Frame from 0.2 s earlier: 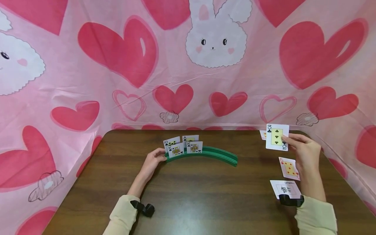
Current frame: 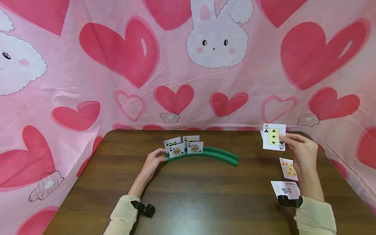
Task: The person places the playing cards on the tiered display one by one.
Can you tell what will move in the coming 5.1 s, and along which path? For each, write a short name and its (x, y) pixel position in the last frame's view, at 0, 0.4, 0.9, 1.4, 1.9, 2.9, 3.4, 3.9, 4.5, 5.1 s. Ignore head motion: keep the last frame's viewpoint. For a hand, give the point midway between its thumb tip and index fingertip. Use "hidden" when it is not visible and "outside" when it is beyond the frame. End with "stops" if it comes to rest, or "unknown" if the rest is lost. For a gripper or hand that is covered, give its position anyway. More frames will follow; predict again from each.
three of clubs playing card: (274, 137) (269, 136) (261, 132) (253, 128) (241, 126) (218, 134) (212, 137) (211, 139) (209, 141) (209, 142)
right hand: (285, 134) (279, 133) (270, 130) (263, 127) (250, 124) (225, 133) (220, 136) (218, 138) (216, 140) (216, 142)

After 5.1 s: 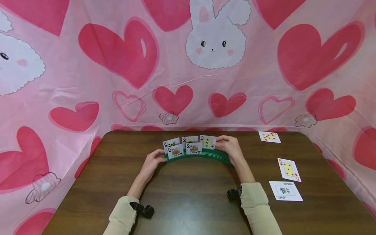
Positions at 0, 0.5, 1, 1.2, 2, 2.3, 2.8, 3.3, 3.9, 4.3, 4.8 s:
joker playing card: (286, 191) (286, 191) (286, 191) (286, 191) (286, 191) (286, 191) (274, 181) (271, 177) (268, 150) (261, 140) (253, 132)
right hand: (215, 142) (214, 143) (224, 142) (231, 146) (254, 163) (264, 173) (267, 176) (270, 177) (270, 152) (265, 141) (257, 136)

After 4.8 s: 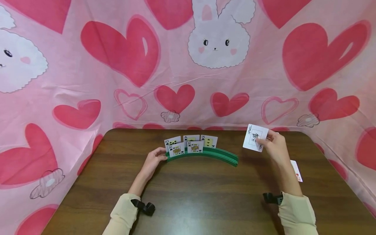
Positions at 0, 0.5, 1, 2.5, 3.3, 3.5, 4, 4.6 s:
joker playing card: (256, 138) (251, 132) (246, 132) (221, 143) (217, 146) (216, 147) (215, 148) (213, 149)
right hand: (259, 136) (254, 128) (250, 127) (227, 138) (222, 142) (221, 143) (219, 145) (217, 146)

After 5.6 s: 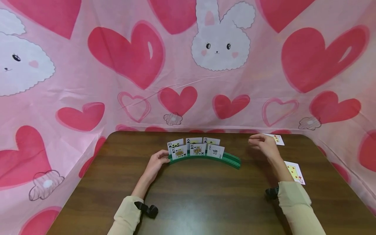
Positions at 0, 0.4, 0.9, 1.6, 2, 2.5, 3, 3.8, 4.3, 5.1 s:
seven of hearts playing card: (276, 139) (276, 139) (270, 140) (263, 141) (262, 144) (260, 146) (259, 147) (254, 139) (250, 140) (244, 141)
right hand: (251, 139) (276, 140) unknown

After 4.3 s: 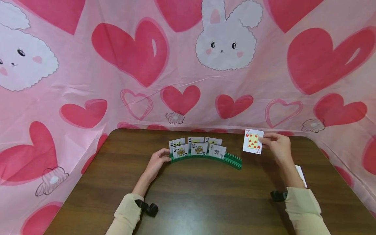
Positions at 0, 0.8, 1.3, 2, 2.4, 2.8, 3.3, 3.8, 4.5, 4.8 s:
seven of hearts playing card: (253, 142) (247, 142) (245, 143) (241, 143) (238, 144) (235, 145) (234, 146) (233, 147) stops
right hand: (262, 138) (256, 139) (253, 139) (249, 140) (247, 143) (244, 144) (242, 145) (241, 146) (239, 151) (252, 149)

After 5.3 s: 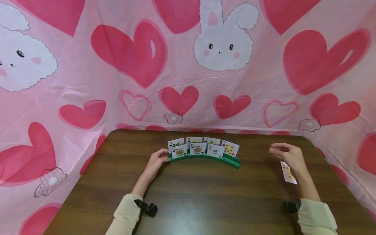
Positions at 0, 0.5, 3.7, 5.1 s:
five of diamonds playing card: (289, 173) (289, 173) (289, 170) (275, 153)
right hand: (272, 149) (282, 153) (294, 170) (279, 152)

